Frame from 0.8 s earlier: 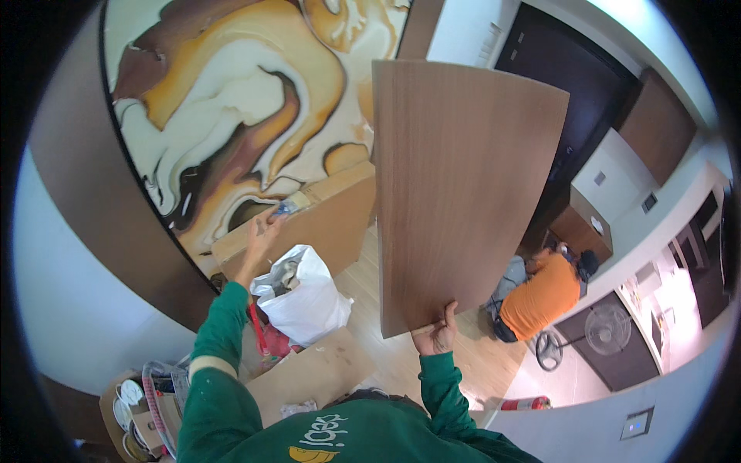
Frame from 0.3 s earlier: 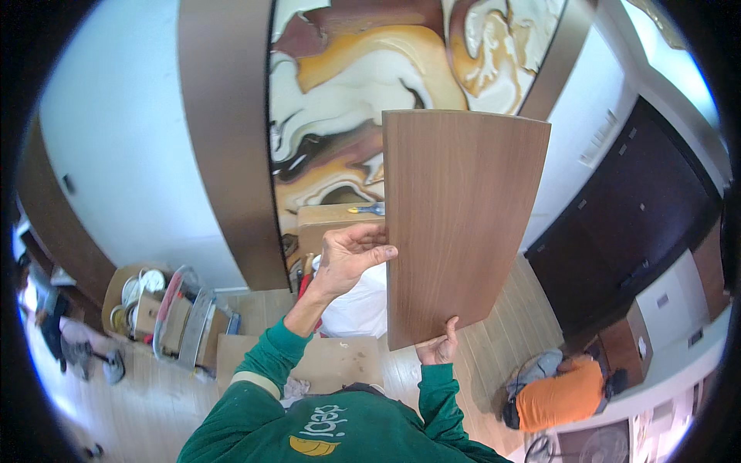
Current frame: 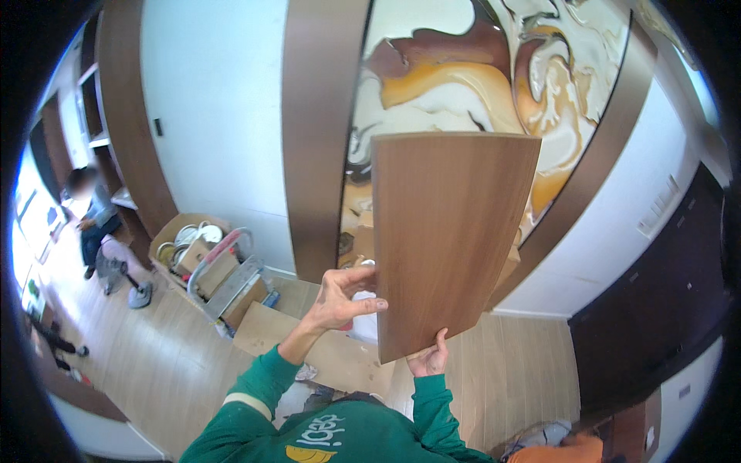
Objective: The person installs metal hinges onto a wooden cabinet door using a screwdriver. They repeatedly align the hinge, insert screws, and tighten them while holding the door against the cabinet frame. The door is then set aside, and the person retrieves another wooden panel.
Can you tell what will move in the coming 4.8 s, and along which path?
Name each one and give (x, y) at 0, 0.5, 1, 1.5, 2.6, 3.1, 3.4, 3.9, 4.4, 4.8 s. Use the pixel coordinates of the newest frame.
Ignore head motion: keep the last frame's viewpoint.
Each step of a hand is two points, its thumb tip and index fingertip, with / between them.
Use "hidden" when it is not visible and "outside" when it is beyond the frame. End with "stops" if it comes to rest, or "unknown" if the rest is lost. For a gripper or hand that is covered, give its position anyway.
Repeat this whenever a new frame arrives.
brown wooden cabinet door: (446, 237) (295, 315) (143, 444) hidden hidden hidden hidden hidden hidden hidden
left hand: (384, 301)/(386, 271) (246, 362)/(237, 348) outside unknown
right hand: (446, 327)/(428, 313) (389, 358)/(365, 345) (240, 384)/(239, 378) (91, 438)/(84, 407) unknown

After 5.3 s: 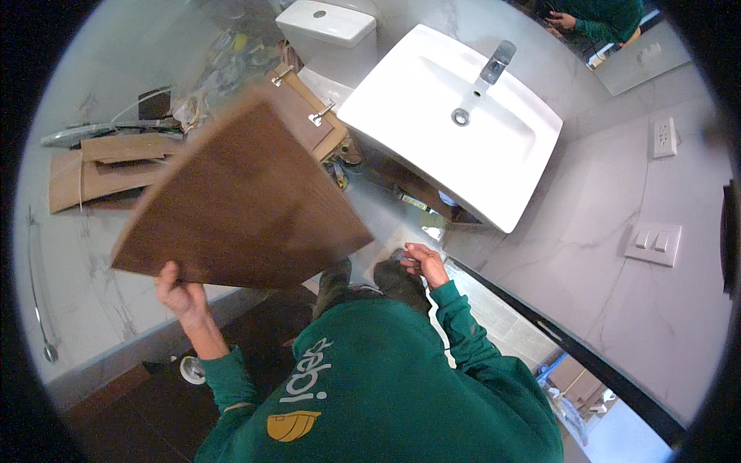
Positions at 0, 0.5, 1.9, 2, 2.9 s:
brown wooden cabinet door: (245, 208) (258, 179) (286, 216) (293, 217) (351, 275)
left hand: (164, 262)/(160, 238) (173, 232)/(190, 211) (300, 196)/(285, 162) (286, 172)/(284, 157) (331, 288)/(332, 269)
right hand: (410, 246)/(405, 244) (339, 252)/(339, 226) (313, 265)/(316, 243) (315, 267)/(319, 245) (394, 316)/(435, 287)

